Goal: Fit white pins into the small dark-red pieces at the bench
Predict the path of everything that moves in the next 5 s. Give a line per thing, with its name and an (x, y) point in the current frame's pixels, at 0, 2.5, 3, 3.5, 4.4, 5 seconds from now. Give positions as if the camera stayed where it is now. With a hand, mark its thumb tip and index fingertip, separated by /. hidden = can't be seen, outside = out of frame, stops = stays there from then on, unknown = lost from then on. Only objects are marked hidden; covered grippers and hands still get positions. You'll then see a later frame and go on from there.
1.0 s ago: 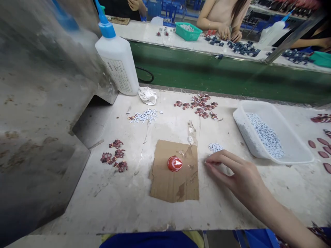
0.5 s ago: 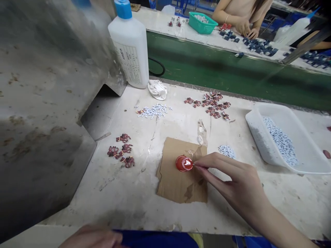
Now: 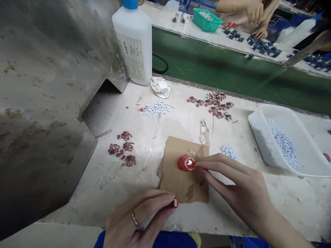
small dark-red piece: (175, 203) hidden hidden (165, 202) (177, 197) (187, 200)
small white pin: hidden (222, 159) (219, 162) (201, 167) (206, 169) (192, 200)
right hand: (204, 168)/(196, 170) (231, 164)/(226, 162) (227, 169)/(221, 166) (206, 169)/(205, 173) (211, 174)/(208, 176) (199, 204)/(194, 208)

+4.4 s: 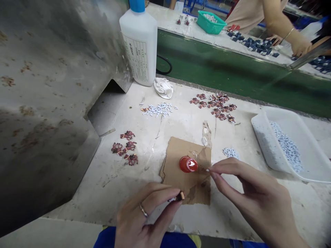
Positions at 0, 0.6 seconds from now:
small dark-red piece: (179, 197) (188, 200)
small white pin: (208, 170) (194, 201)
left hand: (177, 199)/(182, 196) (182, 206)/(190, 201)
right hand: (213, 175)/(211, 177) (201, 205)/(196, 209)

